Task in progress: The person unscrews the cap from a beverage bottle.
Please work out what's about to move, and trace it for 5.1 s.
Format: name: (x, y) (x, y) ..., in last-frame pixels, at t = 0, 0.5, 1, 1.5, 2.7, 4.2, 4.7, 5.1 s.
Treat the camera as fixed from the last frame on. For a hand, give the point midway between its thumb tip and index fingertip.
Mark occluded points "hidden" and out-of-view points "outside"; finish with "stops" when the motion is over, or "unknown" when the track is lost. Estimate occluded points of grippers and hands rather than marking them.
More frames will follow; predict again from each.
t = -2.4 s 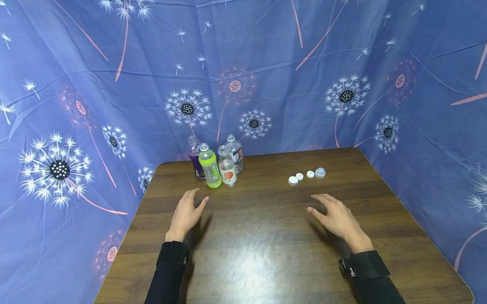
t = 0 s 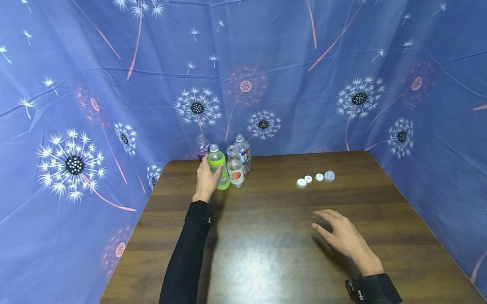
bottle with green label: (218, 168) (218, 170) (222, 178) (237, 191) (258, 211) stops
left hand: (215, 159) (214, 161) (219, 169) (236, 183) (258, 203) stops
right hand: (316, 221) (314, 220) (314, 219) (313, 220) (310, 219) (295, 186) stops

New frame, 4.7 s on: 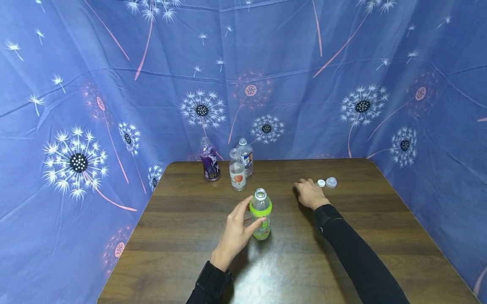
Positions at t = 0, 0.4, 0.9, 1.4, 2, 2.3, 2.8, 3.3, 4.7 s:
wide white bottle cap: hidden hidden hidden (294, 181) (287, 175) (278, 177) (273, 180) (272, 192) (276, 209)
right hand: (299, 191) (300, 191) (302, 193) (297, 180) (289, 175) (281, 177) (276, 180) (274, 193) (290, 196)

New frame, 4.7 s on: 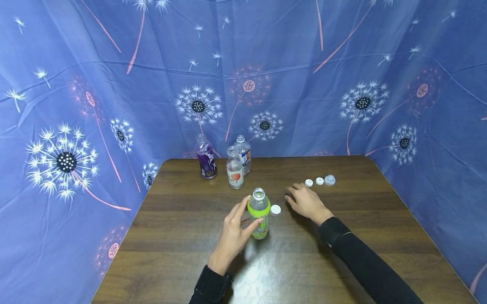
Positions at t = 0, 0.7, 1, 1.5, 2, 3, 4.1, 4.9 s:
small white bottle cap: (309, 182) (307, 181) (307, 181) (306, 182) (298, 177) (261, 187) stops
right hand: (288, 195) (308, 188) (309, 190) (308, 184) (300, 176) (262, 188) (255, 193) (259, 198)

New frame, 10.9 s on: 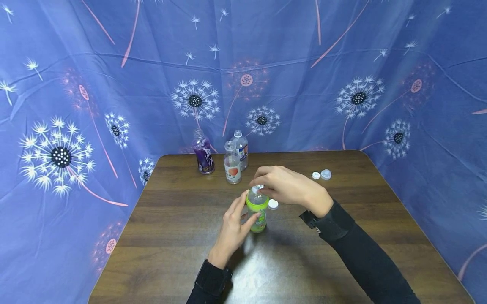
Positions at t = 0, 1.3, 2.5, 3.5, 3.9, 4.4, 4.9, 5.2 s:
bottle with green label: (257, 209) (259, 209) (206, 182) (178, 171) (174, 171) stops
small white bottle cap: (258, 187) (257, 185) (195, 160) (168, 149) (163, 150) stops
left hand: (255, 205) (254, 203) (197, 176) (167, 165) (163, 165) (163, 167) (157, 166) (158, 167)
right hand: (255, 192) (258, 186) (284, 196) (309, 205) (313, 206) stops

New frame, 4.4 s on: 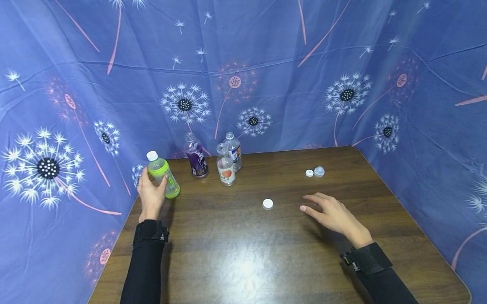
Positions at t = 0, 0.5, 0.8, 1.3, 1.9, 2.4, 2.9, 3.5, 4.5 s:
clear bottle with white and orange fruit label: (225, 165) (225, 165) (225, 165) (225, 165) (225, 165) (225, 165) (226, 166) (225, 183) (248, 218)
left hand: (155, 172) (149, 171) (150, 173) (174, 168) (202, 163) (218, 160) (224, 162) (225, 176) (250, 215)
right hand: (305, 204) (305, 206) (305, 206) (304, 208) (304, 211) (302, 213) (302, 214) (292, 212) (269, 207)

